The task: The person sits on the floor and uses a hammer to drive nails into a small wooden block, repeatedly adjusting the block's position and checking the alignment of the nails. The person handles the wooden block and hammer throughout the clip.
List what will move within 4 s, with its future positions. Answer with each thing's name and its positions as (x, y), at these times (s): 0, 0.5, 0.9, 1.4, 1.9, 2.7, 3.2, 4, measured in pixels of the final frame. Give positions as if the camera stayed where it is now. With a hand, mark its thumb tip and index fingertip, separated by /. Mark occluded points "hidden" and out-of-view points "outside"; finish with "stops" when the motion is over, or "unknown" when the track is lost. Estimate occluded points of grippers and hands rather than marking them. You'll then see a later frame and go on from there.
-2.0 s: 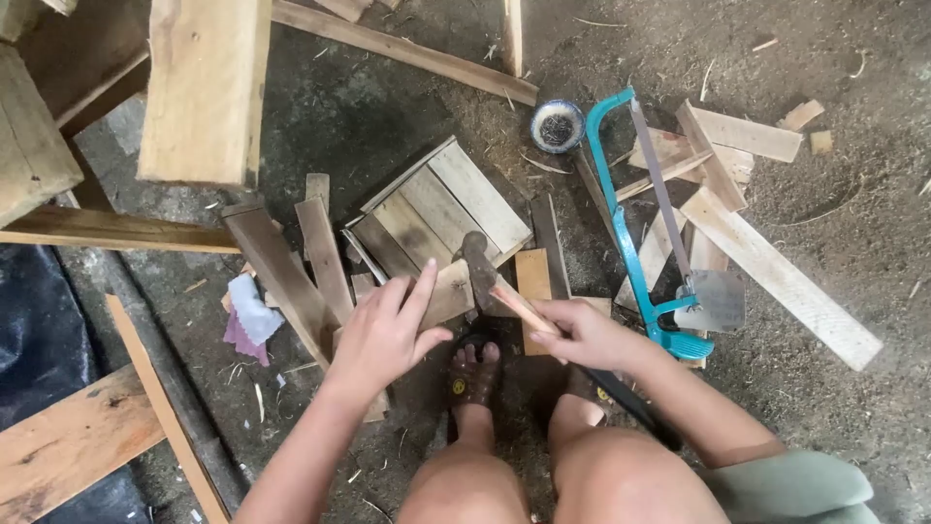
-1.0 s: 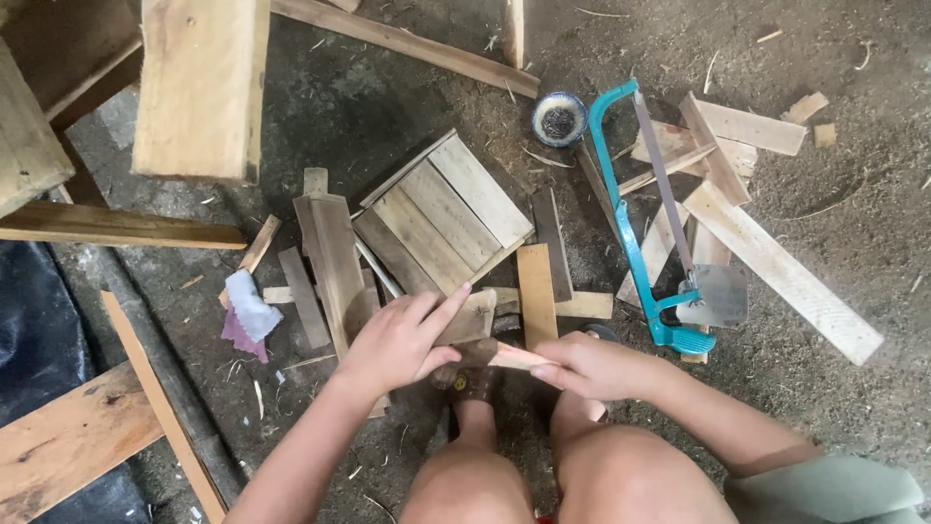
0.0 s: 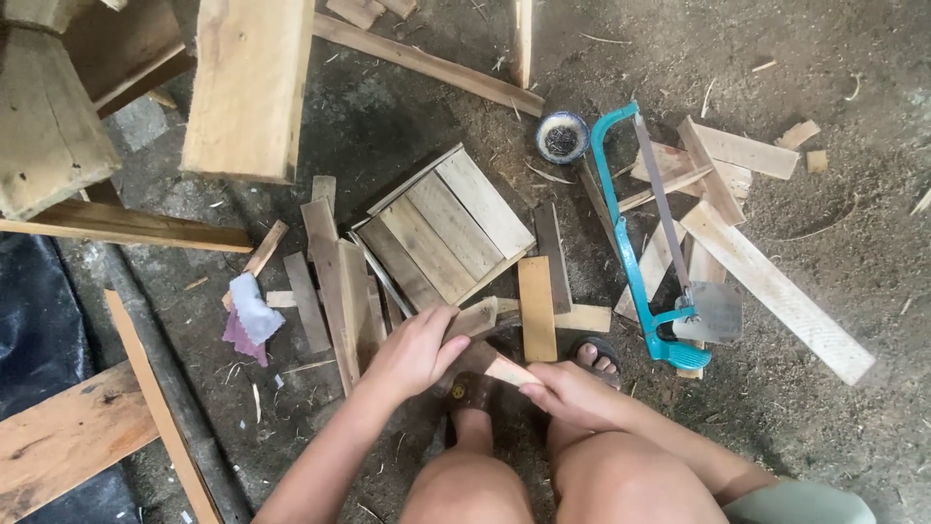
claw hammer with black grip: (511, 373) (512, 368) (517, 363) (518, 361) (513, 364) (516, 336) (550, 321) (617, 305)
L-shaped piece of joined wooden slats: (400, 320) (406, 318) (410, 311) (407, 316) (408, 324) (428, 267) (424, 300) (417, 330)
left hand: (464, 338)/(455, 315) (467, 330)/(456, 314) (455, 334)/(433, 322) (458, 327)/(435, 323) (462, 348)/(429, 341) (443, 280)/(439, 294) (437, 311)/(404, 316) (483, 362)/(458, 311)
right hand: (524, 387)/(542, 397) (530, 386)/(539, 398) (533, 382)/(542, 398) (535, 380)/(540, 391) (525, 379)/(542, 400) (524, 354)/(542, 369) (559, 339)/(560, 359) (616, 323)/(628, 323)

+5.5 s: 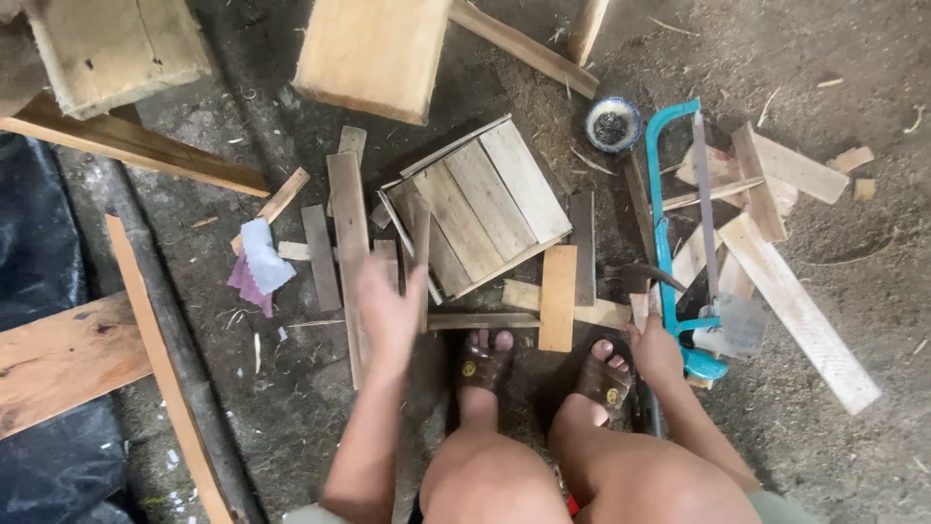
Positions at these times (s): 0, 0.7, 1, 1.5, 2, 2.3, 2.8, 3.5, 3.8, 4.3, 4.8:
claw hammer with black grip: (640, 310) (641, 308) (639, 308) (637, 303) (642, 305) (660, 294) (556, 196) (559, 206) (580, 196) (573, 213) (607, 208)
L-shaped piece of joined wooden slats: (422, 298) (410, 304) (392, 301) (455, 232) (450, 247) (471, 287) (468, 314) (481, 268) (467, 247) stops
left hand: (425, 266)/(384, 258) (407, 283)/(398, 288) (377, 306)/(365, 283) (439, 242)/(450, 207) (421, 259)/(447, 239) (476, 300)/(483, 255) (466, 330)/(484, 279) (483, 328)/(440, 252) (481, 306)/(431, 231) (474, 303)/(437, 235) (472, 307)/(433, 235)
right hand: (631, 328)/(652, 324) (632, 327)/(651, 327) (629, 326)/(650, 321) (627, 321)/(639, 319) (628, 323)/(638, 320) (651, 306)/(656, 309) (505, 226)/(544, 218) (513, 224)/(537, 226) (577, 213)/(582, 218) (567, 229)/(600, 243) (601, 227)/(627, 231)

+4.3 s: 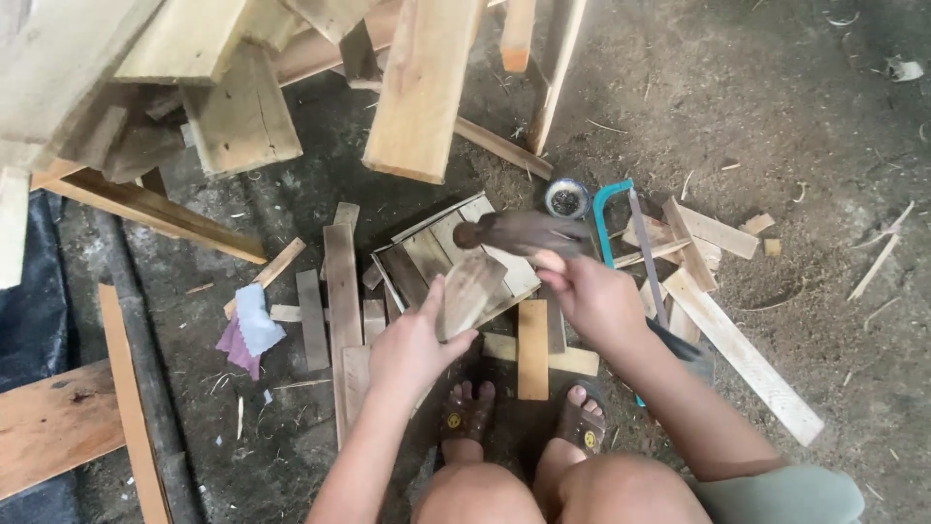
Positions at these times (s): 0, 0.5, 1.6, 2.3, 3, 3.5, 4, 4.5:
claw hammer with black grip: (550, 262) (576, 258) (539, 261) (548, 262) (525, 277) (540, 261) (592, 264) (624, 314)
L-shaped piece of joined wooden slats: (468, 293) (468, 294) (472, 300) (484, 303) (473, 300) (471, 304) (457, 301) (399, 275)
left hand: (473, 337)/(439, 282) (473, 339)/(437, 281) (475, 347)/(441, 288) (483, 351)/(452, 291) (480, 349)/(444, 294) (479, 354)/(442, 297) (465, 351)/(428, 295) (407, 331)/(372, 316)
right hand: (546, 274)/(572, 286) (572, 273)/(592, 276) (546, 281)/(566, 287) (556, 284)/(576, 289) (539, 299)/(556, 299) (542, 282)/(565, 291) (586, 285)/(602, 305) (625, 328)/(612, 347)

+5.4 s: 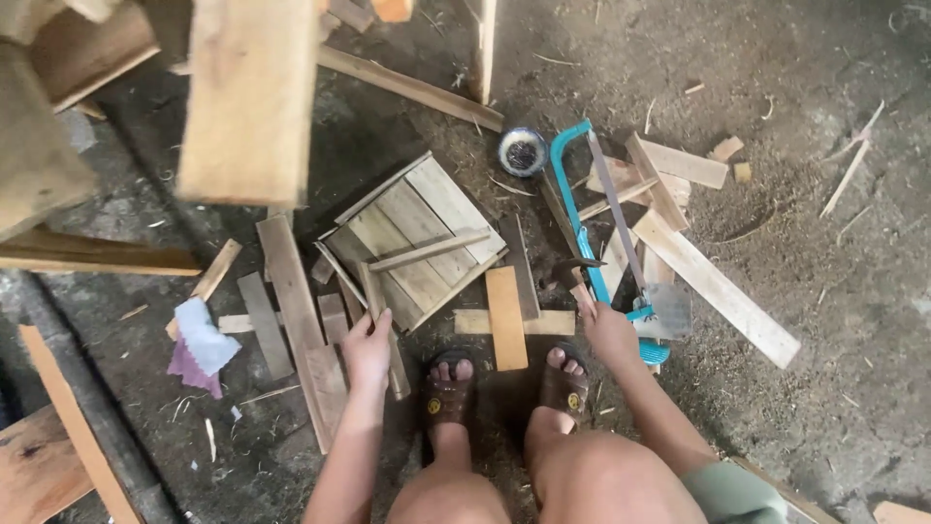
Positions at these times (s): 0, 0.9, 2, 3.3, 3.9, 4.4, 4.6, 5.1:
claw hammer with black grip: (585, 301) (607, 313) stops
L-shaped piece of joined wooden slats: (380, 272) (390, 276) (380, 281) (381, 276) (382, 286) (395, 317) (397, 318) (434, 376)
left hand: (390, 309)/(375, 309) (406, 323)/(382, 319) (401, 330)/(392, 333) (364, 281)/(278, 270) (389, 303)/(341, 271) (381, 343)/(335, 295) (385, 351)/(339, 300) (339, 317)/(337, 324)
right hand: (589, 308)/(597, 312) (480, 301)/(474, 302) (521, 311)/(519, 283) (465, 329)/(461, 319) (491, 311)/(492, 287) (513, 270)/(507, 257) (508, 271)/(505, 258) (535, 277)/(536, 260)

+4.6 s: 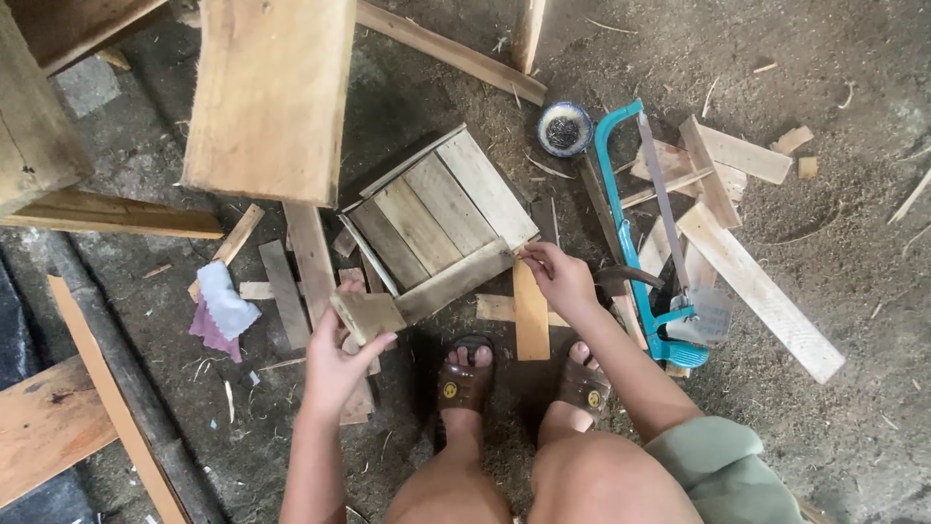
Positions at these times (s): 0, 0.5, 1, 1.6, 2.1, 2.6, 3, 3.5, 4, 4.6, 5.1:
L-shaped piece of joined wooden slats: (407, 306) (442, 366) (416, 395) (435, 304) (425, 287) (439, 294) (428, 270) (446, 280) stops
left hand: (392, 338)/(349, 282) (349, 299)/(347, 304) (367, 285)/(372, 313) (367, 288)/(388, 317) (380, 304)/(350, 269) (422, 333)/(395, 290) (421, 313)/(382, 275) (430, 322)/(400, 279) stops
right hand: (528, 263)/(526, 249) (556, 272)/(559, 253) (549, 270)/(548, 254) (523, 235)/(517, 225) (506, 219)/(501, 209) (489, 230)/(482, 221) (534, 232)/(536, 218) (511, 245)/(507, 225) (505, 245)/(496, 231) (498, 248)/(488, 230) (491, 255)/(493, 214)

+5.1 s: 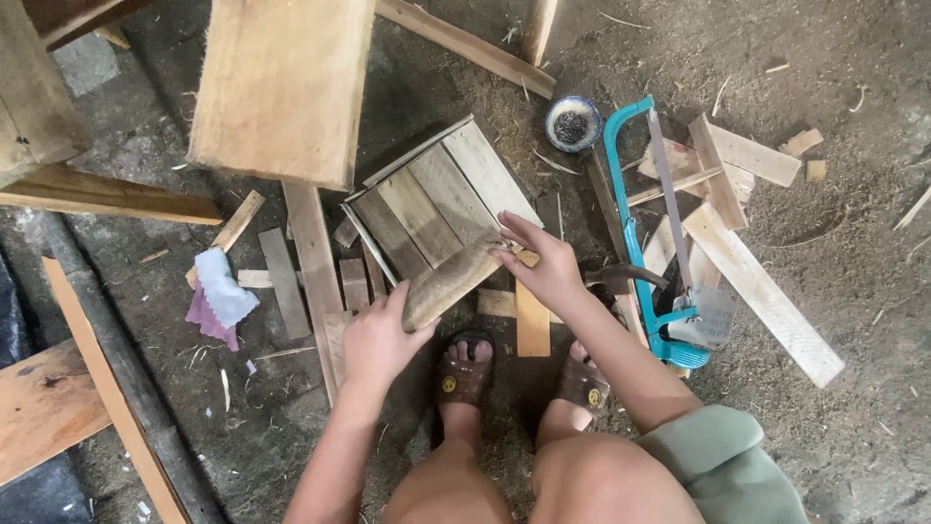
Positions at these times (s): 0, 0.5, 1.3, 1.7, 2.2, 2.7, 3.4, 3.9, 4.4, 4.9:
claw hammer with black grip: (630, 317) (630, 317) (643, 335) (642, 333) (621, 334) (604, 273) (541, 217) (511, 253) (583, 237) (617, 283)
L-shaped piece of joined wooden slats: (449, 284) (426, 283) (456, 269) (457, 272) (455, 269) (449, 262) (451, 261) (452, 262) (442, 237) (378, 322)
left hand: (432, 325)/(405, 283) (418, 335)/(383, 314) (448, 317)/(425, 261) (453, 305)/(440, 259) (448, 305)/(432, 253) (448, 298)/(419, 255) (446, 296)/(422, 255) (448, 300)/(423, 259) (452, 270)/(416, 227) (403, 288)/(387, 234)
right hand: (500, 255)/(504, 213) (508, 278)/(520, 228) (631, 299)/(633, 295) (637, 318)/(659, 321) (606, 328)/(626, 335) (590, 282)/(598, 285) (532, 233)/(543, 236) (506, 263)/(520, 268) (570, 242)/(576, 248) (612, 284)/(617, 287)

